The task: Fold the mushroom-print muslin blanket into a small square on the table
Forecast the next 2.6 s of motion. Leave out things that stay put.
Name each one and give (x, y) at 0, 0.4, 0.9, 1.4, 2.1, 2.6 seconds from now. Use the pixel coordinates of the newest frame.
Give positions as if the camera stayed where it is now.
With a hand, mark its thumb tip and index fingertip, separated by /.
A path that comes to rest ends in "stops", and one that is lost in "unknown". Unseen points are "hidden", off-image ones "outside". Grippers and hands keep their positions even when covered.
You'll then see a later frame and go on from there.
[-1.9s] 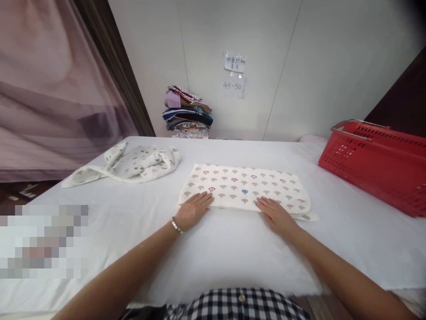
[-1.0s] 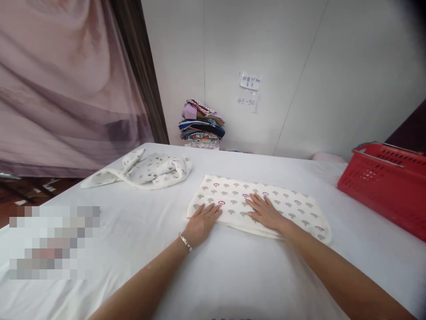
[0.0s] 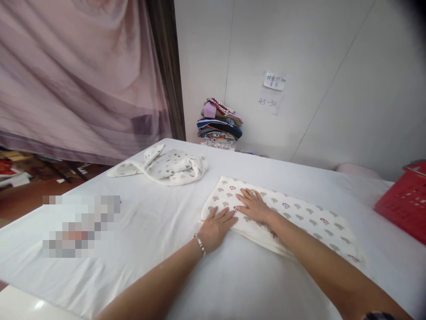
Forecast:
left hand: (225, 226)/(237, 220) (225, 227)/(237, 220) (227, 226)/(231, 218) (217, 214)/(218, 204) (213, 206)/(206, 197) (214, 200)/(208, 207)

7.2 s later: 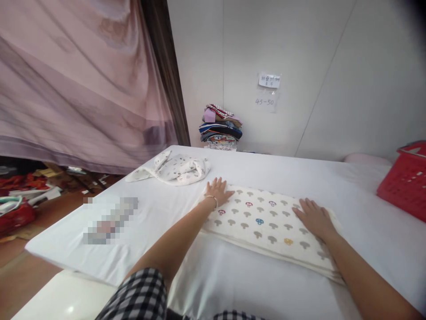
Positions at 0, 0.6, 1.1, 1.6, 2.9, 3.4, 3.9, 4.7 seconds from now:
left hand: (234, 192)/(226, 183) (243, 199)/(237, 187) unknown
right hand: (297, 211)/(300, 202) (262, 205)/(265, 195) (261, 206)/(264, 196) (304, 220)/(305, 210) (346, 237)/(332, 247) (353, 239)/(354, 231) (296, 234)/(293, 225) (198, 224)/(196, 213)

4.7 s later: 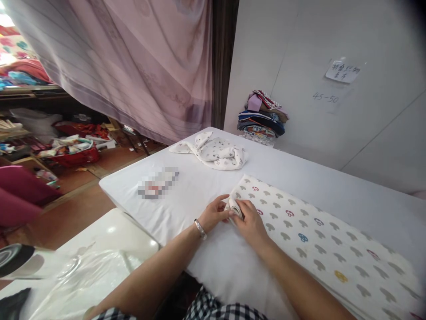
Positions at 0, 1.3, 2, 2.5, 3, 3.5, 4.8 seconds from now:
mushroom-print muslin blanket: (308, 236) (309, 236) (307, 230) (302, 229) (299, 228) (295, 223) (286, 220)
left hand: (234, 212)/(230, 197) (228, 207)/(228, 198) (224, 210)/(226, 200) (223, 211)/(228, 204) (221, 213)/(224, 211) (219, 207)/(224, 196) (219, 201)/(218, 196)
right hand: (235, 213)/(234, 201) (235, 211)/(230, 212) (245, 195)/(231, 187) (247, 187)/(242, 188) (245, 180)/(240, 176) (245, 171)/(247, 173) (301, 214)/(298, 202)

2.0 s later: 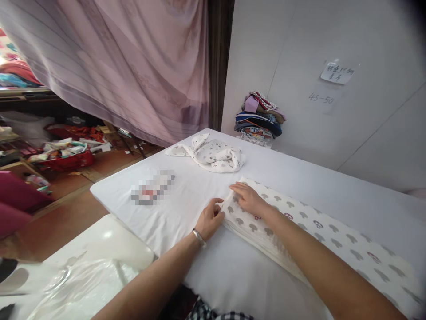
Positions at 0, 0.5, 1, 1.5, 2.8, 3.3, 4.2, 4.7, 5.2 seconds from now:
mushroom-print muslin blanket: (306, 234) (302, 233) (298, 232) (294, 227) (284, 223) (284, 222) (280, 219) (293, 226) (304, 237)
left hand: (222, 215)/(224, 204) (220, 216)/(225, 208) (218, 218)/(222, 215) (216, 211)/(221, 200) (216, 205)/(215, 200) (217, 203)/(216, 199) unknown
right hand: (243, 198)/(228, 190) (245, 190)/(239, 191) (243, 183)/(238, 178) (242, 173)/(245, 175) (300, 217)/(296, 204) (356, 240)/(352, 228) (413, 296)/(418, 304) (406, 299)/outside outside

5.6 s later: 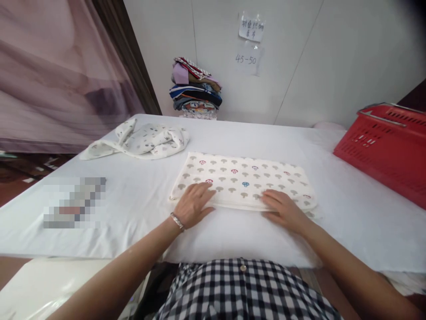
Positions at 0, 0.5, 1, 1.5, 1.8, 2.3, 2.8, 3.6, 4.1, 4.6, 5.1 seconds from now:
left hand: (210, 203)/(213, 192) (222, 196)/(225, 193) (221, 193)/(225, 189) (222, 195)/(230, 192) (223, 196)/(230, 193) (223, 195)/(229, 193) (223, 203)/(233, 198) (230, 207)/(231, 209) (230, 208)/(230, 210) (230, 210)/(230, 212) (230, 209)/(233, 209)
right hand: (269, 210)/(263, 198) (265, 201)/(257, 195) (252, 208)/(245, 202) (248, 207)/(245, 208) (248, 210)/(244, 210) (239, 205)/(234, 204) (240, 209)/(236, 209) (243, 195)/(242, 201) (241, 161)/(245, 164) (222, 162)/(229, 163) (218, 160)/(225, 160)

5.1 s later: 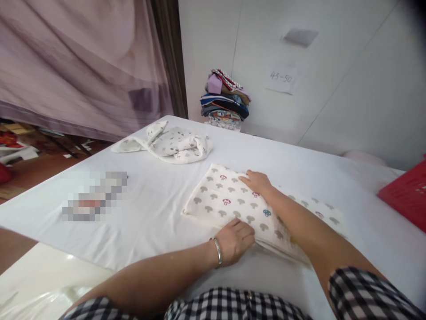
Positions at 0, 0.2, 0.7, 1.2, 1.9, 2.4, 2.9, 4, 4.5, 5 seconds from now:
mushroom-print muslin blanket: (262, 209) (263, 208) (262, 207) (265, 208) (270, 214) (271, 213) (265, 209) (275, 217) stops
left hand: (248, 241)/(252, 241) (247, 238)/(258, 233) (260, 240)/(269, 236) (274, 245)/(272, 235) (262, 241)/(258, 239) (256, 235)/(252, 232) (253, 235)/(254, 230) (204, 199)/(200, 190) (198, 199)/(193, 193) (225, 191)/(219, 176)
right hand: (240, 177)/(247, 177) (249, 179)/(255, 181) (301, 194)/(307, 198) (308, 194)/(309, 193) (296, 253)/(288, 248) (308, 259)/(295, 247) (345, 275)/(339, 253) unknown

